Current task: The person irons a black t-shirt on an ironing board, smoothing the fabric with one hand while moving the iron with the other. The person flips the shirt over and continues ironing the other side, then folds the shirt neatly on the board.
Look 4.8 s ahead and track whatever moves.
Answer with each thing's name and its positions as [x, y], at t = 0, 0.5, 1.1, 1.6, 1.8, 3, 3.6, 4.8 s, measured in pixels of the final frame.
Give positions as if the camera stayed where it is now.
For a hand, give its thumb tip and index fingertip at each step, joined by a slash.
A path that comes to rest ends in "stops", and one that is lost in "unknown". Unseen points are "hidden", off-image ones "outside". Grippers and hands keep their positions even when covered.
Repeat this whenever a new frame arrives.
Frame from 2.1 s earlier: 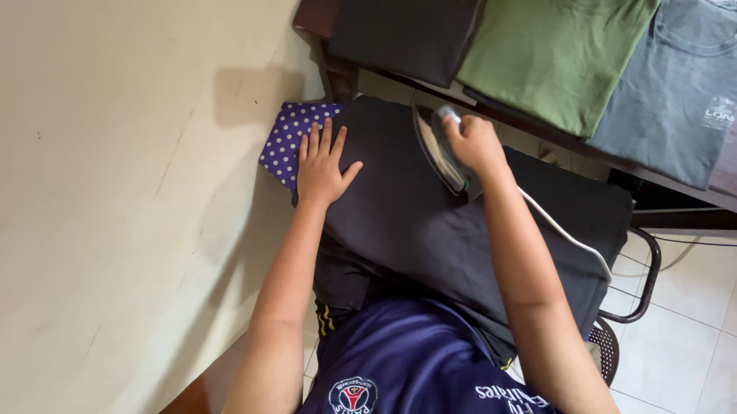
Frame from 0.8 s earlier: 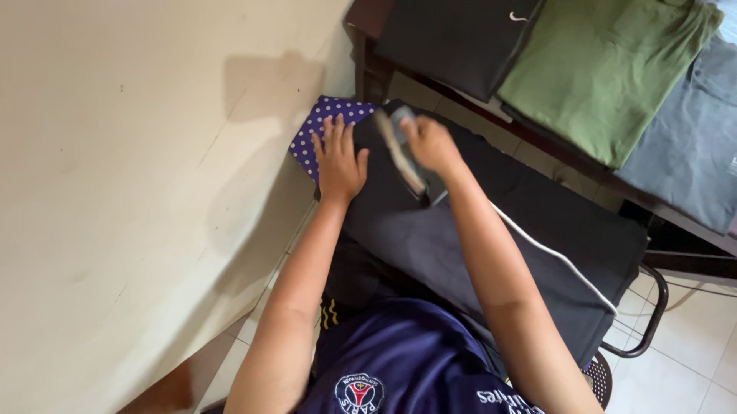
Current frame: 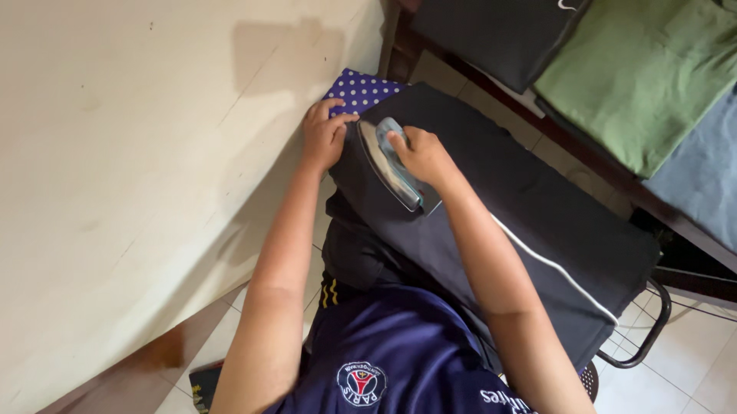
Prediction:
light blue and silver clothes iron: [395, 167] [378, 197] [396, 207] [410, 229] [418, 222] [417, 196] [403, 169] [426, 151]
left hand: [343, 127]/[354, 118] [350, 130]/[352, 119] [346, 128]/[349, 116] [346, 127]/[349, 114] [346, 126]/[349, 114] [348, 134]/[358, 113] [336, 138]/[347, 104] [389, 118]/[372, 86]
right hand: [389, 133]/[399, 143] [350, 190]/[363, 185] [379, 192]/[394, 196] [397, 219]/[406, 216] [401, 218]/[412, 219] [401, 200]/[410, 191] [390, 147]/[398, 150] [421, 123]/[429, 131]

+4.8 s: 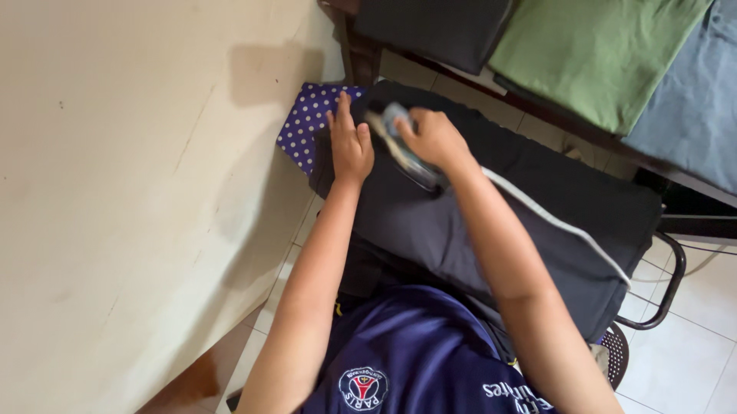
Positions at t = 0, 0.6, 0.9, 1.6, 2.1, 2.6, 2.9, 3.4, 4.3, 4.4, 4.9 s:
light blue and silver clothes iron: [409, 147] [416, 130] [444, 132] [493, 155] [495, 159] [469, 205] [459, 221] [450, 239] [466, 265] [478, 251] [499, 247]
left hand: [365, 121]/[342, 92] [394, 131]/[369, 94] [401, 134]/[377, 98] [402, 136]/[377, 97] [432, 167]/[430, 137] [428, 158]/[428, 144] [424, 154]/[427, 145] [423, 158]/[427, 147] [434, 190]/[443, 166] stops
right hand: [397, 120]/[408, 126] [412, 86]/[423, 101] [440, 86]/[452, 104] [496, 126]/[509, 142] [507, 117]/[508, 142] [460, 184]/[466, 196] [445, 224]/[460, 224] [439, 227]/[450, 232] [449, 285]/[462, 274] [455, 255]/[472, 253] [481, 260]/[494, 255]

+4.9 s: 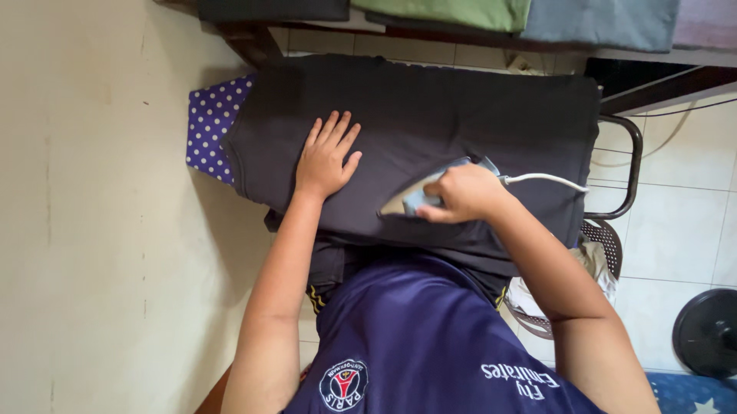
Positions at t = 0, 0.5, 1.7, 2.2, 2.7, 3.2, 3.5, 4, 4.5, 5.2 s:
light blue and silver clothes iron: [438, 193] [418, 165] [440, 108] [428, 101] [416, 99] [467, 138] [485, 136] [472, 114] [463, 101] [516, 113]
left hand: [359, 154]/[357, 126] [344, 134]/[324, 103] [386, 94]/[364, 60] [385, 94]/[368, 61] [387, 94]/[367, 54] [391, 98]/[374, 61] [389, 101]/[374, 62] [388, 103]/[371, 65] [408, 105]/[400, 68] [418, 116]/[402, 70]
right hand: [422, 214]/[438, 202] [400, 174]/[409, 164] [433, 79]/[449, 95] [418, 71]/[437, 88] [394, 77]/[411, 84] [454, 126]/[472, 129] [479, 121]/[493, 127] [463, 94]/[477, 103] [460, 70]/[472, 82] [513, 90]/[527, 103]

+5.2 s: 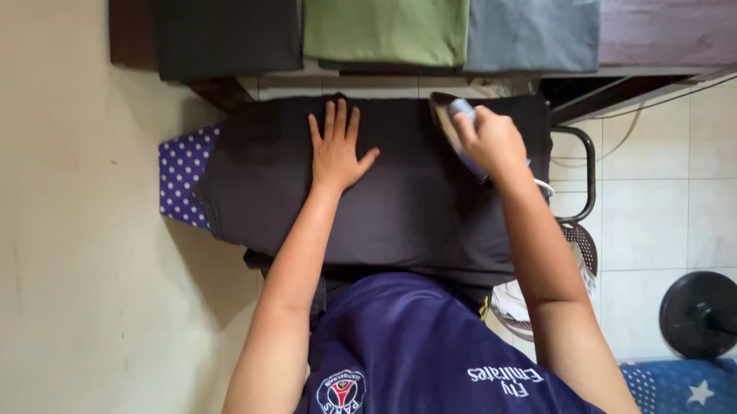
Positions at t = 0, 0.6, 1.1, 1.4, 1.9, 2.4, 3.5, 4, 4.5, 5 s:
light blue and silver clothes iron: [465, 137] [387, 191] [396, 243] [387, 248] [405, 228] [420, 249] [416, 223] [433, 196] [416, 187] [417, 159]
left hand: [375, 150]/[353, 109] [348, 211]/[344, 172] [339, 200]/[351, 176] [338, 198]/[352, 175] [354, 214]/[350, 182] [353, 207]/[351, 181] [355, 206]/[347, 177] [359, 204]/[346, 170] [359, 155]/[352, 129] [372, 161]/[353, 123]
right hand: [458, 117]/[475, 127] [383, 172]/[398, 175] [386, 271]/[389, 251] [374, 279]/[374, 259] [380, 238]/[397, 228] [411, 280]/[423, 264] [395, 240]/[413, 231] [422, 191]/[441, 193] [402, 191]/[411, 184] [406, 149]/[421, 149]

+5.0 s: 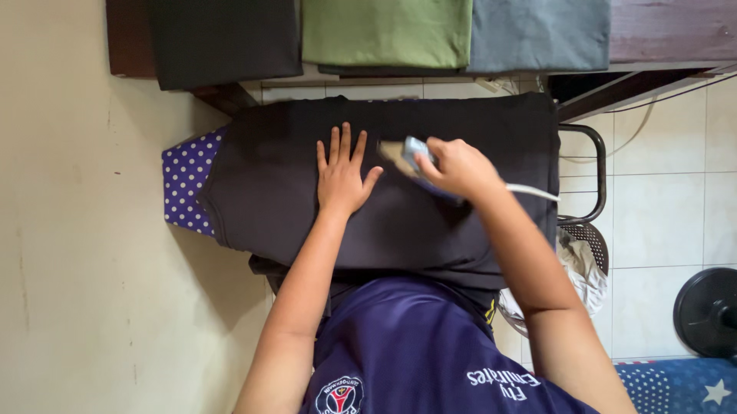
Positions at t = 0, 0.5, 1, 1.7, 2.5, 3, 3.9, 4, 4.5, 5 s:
light blue and silver clothes iron: [426, 167] [464, 161] [441, 147] [424, 131] [492, 135] [422, 212] [434, 253] [435, 244] [469, 252] [462, 231]
left hand: [381, 167]/[362, 130] [380, 167]/[361, 129] [389, 133]/[373, 100] [387, 132]/[369, 97] [391, 139]/[378, 103] [371, 215]/[363, 168] [384, 219]/[392, 190] [385, 221]/[391, 189] [399, 225]/[401, 196] [395, 215]/[396, 192]
right hand: [415, 157]/[430, 156] [458, 144]/[471, 150] [432, 134]/[444, 134] [413, 102]/[430, 113] [495, 99]/[508, 117] [400, 217]/[412, 209] [416, 272]/[433, 260] [411, 262]/[430, 255] [460, 281]/[461, 261] [443, 249]/[457, 239]

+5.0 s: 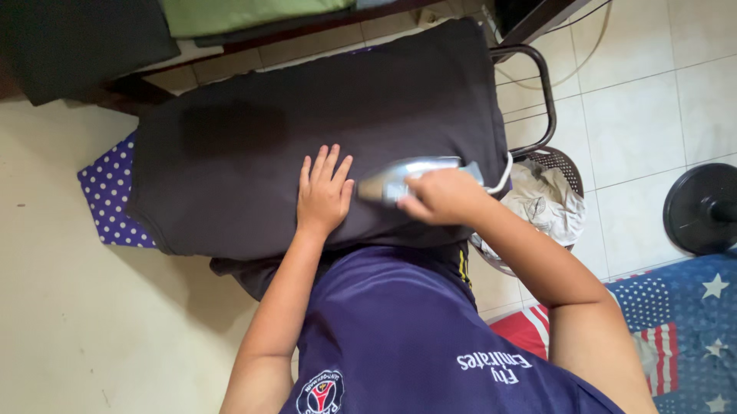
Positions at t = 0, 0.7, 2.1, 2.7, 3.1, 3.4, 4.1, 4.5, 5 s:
light blue and silver clothes iron: [418, 184] [419, 153] [419, 92] [485, 75] [404, 111] [375, 167] [404, 196] [398, 191] [443, 181]
left hand: [352, 182]/[349, 158] [355, 160]/[337, 124] [379, 96]/[356, 56] [380, 112]/[364, 70] [334, 129]/[331, 88] [318, 169]/[310, 121] [339, 165]/[345, 140] [345, 170]/[345, 138] [383, 178]/[370, 139]
right hand: [400, 205]/[415, 193] [404, 166]/[410, 152] [406, 74]/[421, 79] [487, 30]/[496, 48] [409, 110]/[423, 109] [351, 166]/[366, 162] [396, 221]/[409, 206] [384, 215]/[397, 202] [432, 198]/[443, 188]

